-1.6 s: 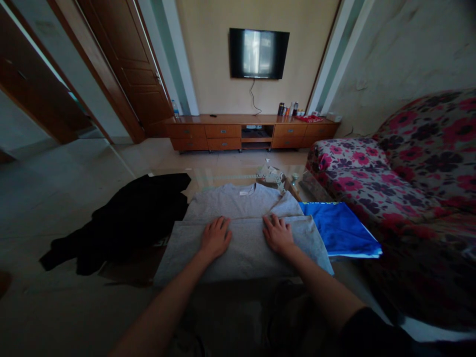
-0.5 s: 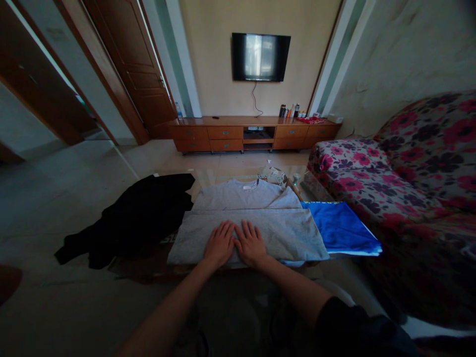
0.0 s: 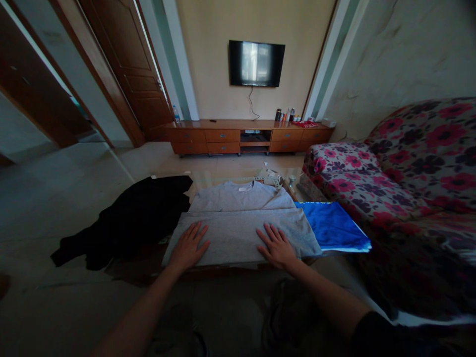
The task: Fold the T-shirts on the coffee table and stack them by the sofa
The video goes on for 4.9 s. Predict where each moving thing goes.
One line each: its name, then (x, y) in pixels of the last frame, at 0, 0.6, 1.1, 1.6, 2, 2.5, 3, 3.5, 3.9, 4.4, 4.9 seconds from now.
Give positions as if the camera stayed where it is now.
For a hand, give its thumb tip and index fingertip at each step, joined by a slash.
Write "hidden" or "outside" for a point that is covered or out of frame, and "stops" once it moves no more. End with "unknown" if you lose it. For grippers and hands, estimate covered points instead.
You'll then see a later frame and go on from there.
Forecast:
grey T-shirt: (239, 224) (236, 227) (235, 228) (234, 227) (235, 227) (235, 227) (236, 227) (235, 229) (236, 228) (237, 228) (235, 240)
left hand: (207, 243)/(206, 228) (199, 245)/(198, 230) (193, 239)/(192, 226) (200, 227)/(198, 215) (197, 225)/(195, 214) (195, 225)/(189, 213) (202, 203)/(198, 197) (199, 195)/(192, 193) (200, 192)/(198, 192) (185, 206)/(186, 202) (186, 249)/(198, 237)
right hand: (259, 248)/(258, 231) (271, 238)/(271, 223) (274, 231)/(276, 218) (274, 217)/(278, 206) unknown

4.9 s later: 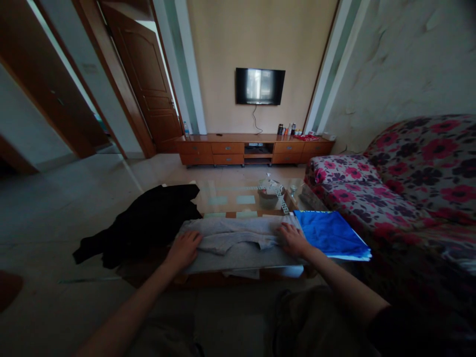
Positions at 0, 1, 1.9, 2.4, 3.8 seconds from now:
left hand: (194, 250)/(205, 240) (211, 264)/(216, 261) (195, 218)/(193, 219) unknown
right hand: (286, 248)/(278, 230) (266, 263)/(262, 255) (256, 255)/(260, 255) stops

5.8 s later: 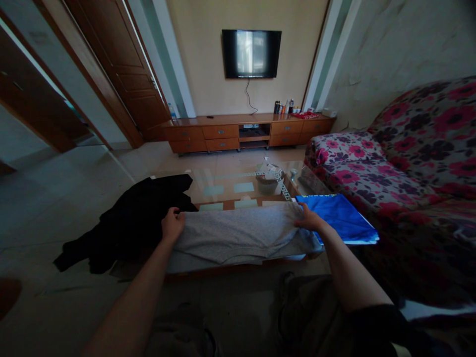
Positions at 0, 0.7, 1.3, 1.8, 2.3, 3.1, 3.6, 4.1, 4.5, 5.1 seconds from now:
left hand: (183, 214)/(180, 210) (224, 229)/(226, 219) (228, 251)/(228, 241) (223, 255)/(223, 256) (207, 221)/(210, 213) (224, 204)/(224, 204) (241, 215)/(238, 204) (212, 213)/(206, 203) (208, 220)/(207, 210) (235, 232)/(237, 219)

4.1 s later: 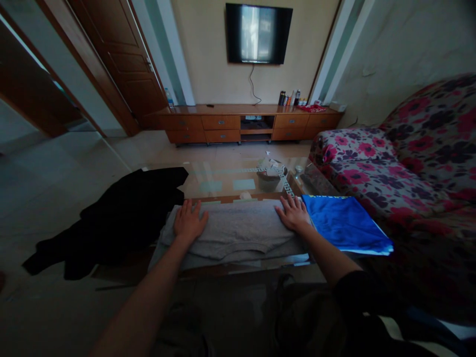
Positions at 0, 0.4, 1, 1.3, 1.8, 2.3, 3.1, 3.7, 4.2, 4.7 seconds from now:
grey T-shirt: (237, 233) (236, 235) (240, 236) (240, 236) (236, 233) (235, 234) (232, 235) (232, 237) (236, 234) (263, 233)
left hand: (208, 213)/(201, 201) (203, 221)/(202, 210) (233, 237)/(235, 221) (237, 231)/(238, 217) (227, 221)/(227, 209) (230, 225)/(229, 210) (182, 226)/(176, 211) (171, 237)/(155, 238) (175, 232)/(169, 231) (245, 229)/(242, 220)
right hand: (277, 208)/(282, 197) (269, 219)/(276, 202) (249, 240)/(252, 216) (242, 239)/(244, 217) (243, 230)/(247, 212) (241, 234)/(242, 222) (281, 211)/(286, 201) (276, 223)/(280, 211) (264, 228)/(261, 223) (249, 216)/(239, 224)

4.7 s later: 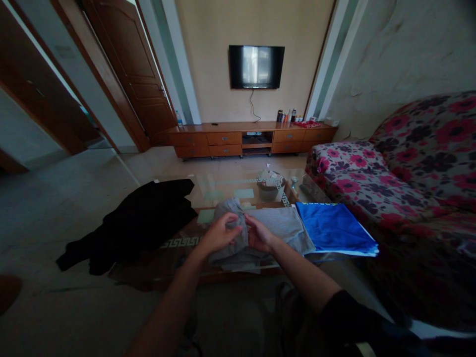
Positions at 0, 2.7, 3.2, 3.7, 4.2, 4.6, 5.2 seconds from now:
grey T-shirt: (257, 232) (253, 236) (251, 235) (249, 240) (250, 244) (246, 245) (245, 245)
left hand: (240, 227)/(239, 220) (242, 251)/(241, 238) (261, 250)/(263, 241) (242, 246)/(241, 231) (238, 232)/(238, 219) (233, 230)/(231, 217) (227, 232)/(228, 225)
right hand: (245, 218)/(237, 226) (277, 230)/(284, 225) (273, 228)/(273, 218) (272, 221)/(275, 222) (236, 227)/(237, 215) (241, 224)/(244, 214) (251, 223)/(255, 214)

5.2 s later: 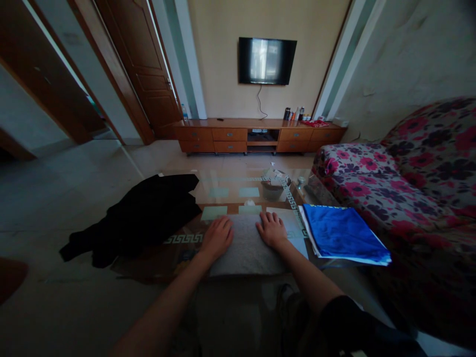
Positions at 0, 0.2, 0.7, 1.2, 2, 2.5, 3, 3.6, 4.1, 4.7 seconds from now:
grey T-shirt: (251, 245) (253, 243) (252, 236) (251, 235) (251, 236) (251, 234) (235, 236) (234, 233) (254, 221) (254, 229)
left hand: (233, 231)/(235, 223) (244, 247)/(242, 231) (241, 237)/(242, 229) (249, 247)/(247, 231) (234, 241)/(229, 227) (245, 245)/(241, 232) (271, 270)/(263, 228) (253, 244)/(255, 221) (242, 222)/(244, 214) (222, 203)/(226, 203)
right hand: (258, 223)/(262, 213) (258, 222)/(262, 214) (245, 247)/(248, 231) (259, 232)/(263, 218) (259, 234)/(264, 220) unknown

